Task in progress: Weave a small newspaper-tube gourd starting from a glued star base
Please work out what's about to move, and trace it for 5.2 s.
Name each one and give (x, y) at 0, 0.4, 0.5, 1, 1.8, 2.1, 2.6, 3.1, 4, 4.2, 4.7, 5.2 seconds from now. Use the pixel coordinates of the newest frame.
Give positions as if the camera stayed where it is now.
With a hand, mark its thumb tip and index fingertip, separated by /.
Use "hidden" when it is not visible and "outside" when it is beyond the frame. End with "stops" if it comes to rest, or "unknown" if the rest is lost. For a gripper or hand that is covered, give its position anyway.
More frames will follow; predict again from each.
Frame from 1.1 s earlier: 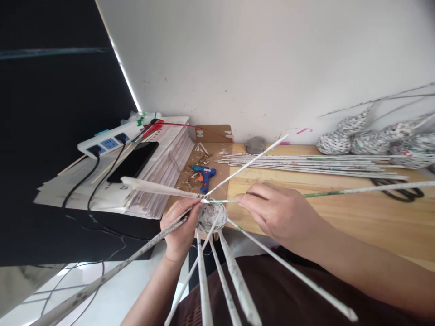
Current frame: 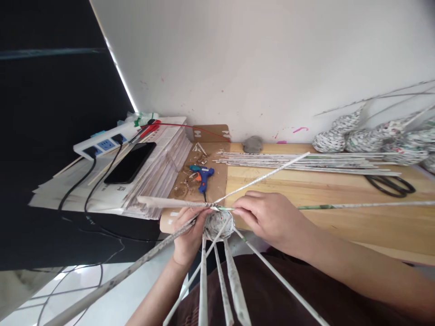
partly woven newspaper gourd with spokes: (219, 225) (221, 224) (222, 226) (225, 227) (227, 227) (230, 226) (230, 222) (232, 220) (235, 215) (235, 214) (236, 212) (239, 211)
newspaper tube with green print: (319, 207) (321, 212) (320, 215) (313, 220) (315, 223) (309, 211) (309, 205) (306, 198) (313, 198) (313, 198) (318, 208) (319, 194)
left hand: (208, 210)/(210, 209) (211, 210)/(213, 209) (212, 210)/(214, 209) (214, 212)/(217, 210) (217, 212)/(217, 205) (221, 212)/(223, 206) (222, 209)/(221, 204) (223, 208)/(222, 204) unknown
right hand: (236, 211)/(235, 214) (232, 212)/(234, 216) (232, 213)/(233, 217) (234, 212)/(232, 218) (231, 212)/(227, 214) (226, 212)/(226, 209) (231, 206)/(230, 207) (231, 204)/(231, 207) (238, 200)/(238, 206) (239, 198)/(238, 202) (255, 211)/(260, 217) (245, 197)/(242, 207)

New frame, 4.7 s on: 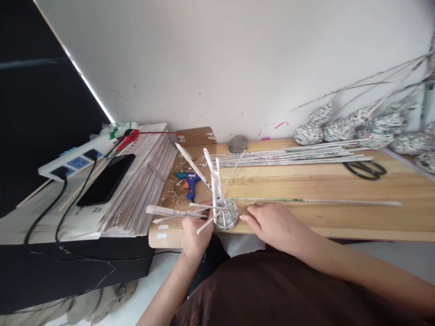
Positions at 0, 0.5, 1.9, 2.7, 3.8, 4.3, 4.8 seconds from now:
partly woven newspaper gourd with spokes: (226, 215) (229, 214) (229, 219) (231, 221) (236, 222) stops
newspaper tube with green print: (302, 201) (302, 188) (292, 171) (290, 171) (295, 174) (308, 180) (294, 175)
left hand: (212, 209)/(213, 206) (216, 207)/(220, 203) (224, 208)/(222, 206) (231, 207)/(227, 206) (233, 211)/(229, 207) (232, 211)/(231, 205) (234, 211)/(232, 208)
right hand: (243, 213)/(249, 217) (233, 199)/(231, 209) (236, 210)/(227, 213) (236, 213)/(234, 208) (241, 201)/(236, 204) (245, 208)/(239, 204) (246, 213)/(240, 211)

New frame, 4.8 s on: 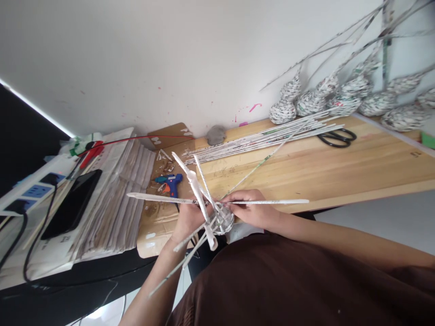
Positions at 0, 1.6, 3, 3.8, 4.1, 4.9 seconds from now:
partly woven newspaper gourd with spokes: (221, 219) (226, 216) (228, 217) (229, 215) (224, 213) (225, 211)
newspaper tube with green print: (267, 158) (260, 150) (262, 154) (268, 156) (255, 152) (255, 158)
left hand: (216, 206)/(215, 203) (217, 206)/(214, 204) (222, 207)/(221, 201) (220, 203)/(219, 195) (217, 201)/(215, 196) (214, 199)/(216, 197)
right hand: (227, 206)/(221, 205) (223, 198)/(217, 186) (232, 201)/(233, 203) (231, 199)/(226, 201) (225, 197)/(221, 198) (252, 165)/(256, 153)

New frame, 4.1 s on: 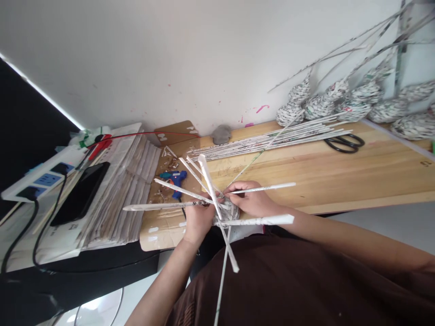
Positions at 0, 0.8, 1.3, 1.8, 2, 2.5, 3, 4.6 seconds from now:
right hand: (229, 195)/(225, 197) (258, 166)/(263, 154) (221, 194)/(224, 201) (223, 199)/(220, 201) (228, 197)/(223, 198) (231, 192)/(229, 193) (237, 191)/(234, 193) unknown

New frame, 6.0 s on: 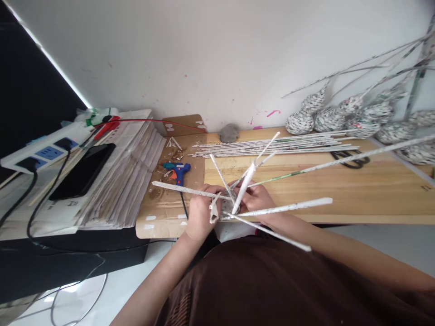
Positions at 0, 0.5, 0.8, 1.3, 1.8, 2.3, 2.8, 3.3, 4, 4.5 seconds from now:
newspaper tube with green print: (302, 172) (300, 171) (297, 171) (298, 170) (298, 169) (304, 174) (300, 170) (284, 151) (291, 167) (294, 174)
left hand: (219, 194)/(225, 191) (216, 197)/(219, 191) (220, 196)/(222, 192) (222, 196)/(225, 192) (222, 196)/(222, 195) (225, 196)/(223, 195) (225, 197)/(224, 195) (219, 192)/(215, 192) (218, 191)/(218, 183) (219, 190)/(223, 189)
right hand: (232, 189)/(231, 189) (232, 192)/(230, 188) (233, 191)/(230, 189) (232, 192)/(229, 187) (232, 190)/(233, 189) (236, 183)/(239, 187) (237, 181)/(241, 186) (231, 192)/(227, 193) (228, 193)/(223, 191) (227, 195)/(222, 191)

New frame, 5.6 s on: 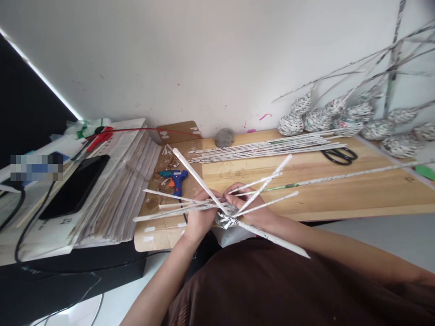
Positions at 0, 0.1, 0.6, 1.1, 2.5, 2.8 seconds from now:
newspaper tube with green print: (299, 185) (299, 185) (302, 194) (263, 169) (254, 162) (264, 161)
right hand: (226, 196)/(227, 198) (227, 199)/(228, 200) (228, 202)/(228, 200) (231, 209)/(225, 214) (243, 184)/(245, 184) (241, 185)/(238, 184)

